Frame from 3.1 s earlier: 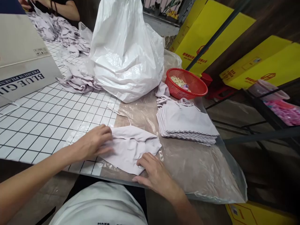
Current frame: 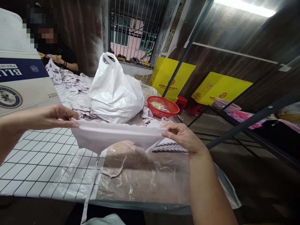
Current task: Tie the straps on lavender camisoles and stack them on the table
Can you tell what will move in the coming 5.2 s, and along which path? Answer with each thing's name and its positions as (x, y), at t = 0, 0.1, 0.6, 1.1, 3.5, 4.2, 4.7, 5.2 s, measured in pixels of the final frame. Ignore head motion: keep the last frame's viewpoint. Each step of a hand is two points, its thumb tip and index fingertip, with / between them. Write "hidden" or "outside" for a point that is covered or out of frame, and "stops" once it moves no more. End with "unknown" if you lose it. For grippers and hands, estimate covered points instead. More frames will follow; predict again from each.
lavender camisole: (120, 134) (117, 135) (115, 167) (113, 168) (109, 103) (119, 109) (116, 147) (110, 172)
left hand: (78, 121)/(71, 122) (79, 118)/(71, 121) (129, 152)/(120, 146) (122, 147)/(117, 146) (10, 61)/(47, 68) (80, 82)/(72, 84) (72, 144)/(74, 145) (90, 170)/(92, 176)
right hand: (160, 133)/(162, 135) (156, 137)/(161, 140) (127, 140)/(128, 145) (120, 141)/(121, 144) (161, 116)/(162, 116) (148, 106)/(155, 108) (147, 155)/(146, 156) (145, 171)/(144, 174)

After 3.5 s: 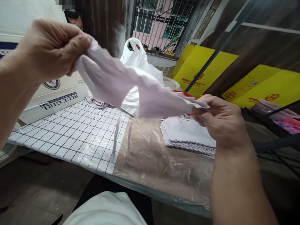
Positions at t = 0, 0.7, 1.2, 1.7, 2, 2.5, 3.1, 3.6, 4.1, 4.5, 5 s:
lavender camisole: (138, 89) (141, 99) (134, 135) (127, 156) (125, 161) (125, 160) (125, 157) (124, 154) (123, 159) (123, 157) (122, 155)
left hand: (64, 43)/(84, 54) (108, 69)/(100, 72) (98, 126)/(99, 128) (110, 151)/(111, 156) (152, 156)/(155, 149) stops
right hand: (194, 107)/(194, 108) (174, 98)/(181, 101) (165, 149)/(163, 149) (161, 164)/(159, 166) (146, 134)/(151, 143) (147, 133)/(149, 137) (149, 116)/(151, 119) (159, 137)/(158, 138) (164, 139)/(169, 145) (153, 142)/(156, 146) (187, 165)/(187, 167)

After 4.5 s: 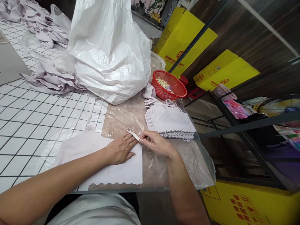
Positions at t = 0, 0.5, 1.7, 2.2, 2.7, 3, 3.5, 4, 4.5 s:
left hand: (135, 154)/(139, 140) (135, 154)/(138, 141) (130, 134)/(131, 133) (131, 132)/(135, 135) (133, 132)/(136, 134) (133, 131)/(135, 133) (131, 129)/(132, 130) (125, 148)/(121, 142) (121, 150)/(122, 147)
right hand: (138, 139)/(141, 143) (177, 168)/(175, 166) (145, 175)/(135, 174) (160, 153)/(156, 152) (133, 145)/(137, 151) (161, 185)/(156, 190) (161, 165)/(155, 162) (138, 134)/(136, 132) (127, 144)/(128, 145)

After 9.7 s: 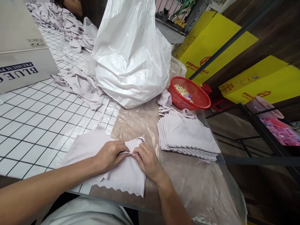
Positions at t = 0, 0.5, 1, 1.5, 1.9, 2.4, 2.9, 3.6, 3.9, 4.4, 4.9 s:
lavender camisole: (107, 165) (106, 165) (107, 165) (109, 165) (109, 159) (113, 161) (117, 162) (115, 162) (113, 168) (112, 165) (114, 168)
left hand: (127, 151)/(129, 154) (126, 153)/(125, 159) (129, 154)/(127, 157) (131, 158)/(138, 143) (135, 188)/(143, 165) (104, 188)/(119, 165) (86, 186)/(101, 167) (76, 165)/(87, 147) (106, 158)/(116, 143) (109, 158)/(118, 140) (108, 157)/(118, 141)
right hand: (134, 152)/(133, 156) (133, 156)/(128, 160) (143, 145)/(143, 143) (149, 122)/(152, 119) (144, 120)/(143, 116) (135, 171)/(134, 154) (153, 177)/(159, 160) (149, 182)/(145, 165) (113, 125)/(113, 130) (110, 114)/(113, 112) (120, 155)/(124, 158)

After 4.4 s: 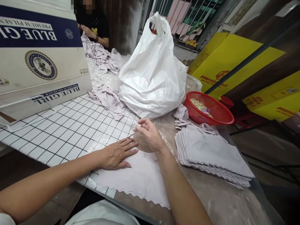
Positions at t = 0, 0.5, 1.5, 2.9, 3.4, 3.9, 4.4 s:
left hand: (130, 167)/(138, 150) (129, 166)/(137, 151) (128, 166)/(138, 148) (131, 149)/(130, 150) (129, 155)/(127, 155) stops
right hand: (135, 127)/(137, 124) (144, 164)/(147, 168) (151, 201)/(147, 210) (133, 146)/(135, 149) (135, 153)/(138, 156) stops

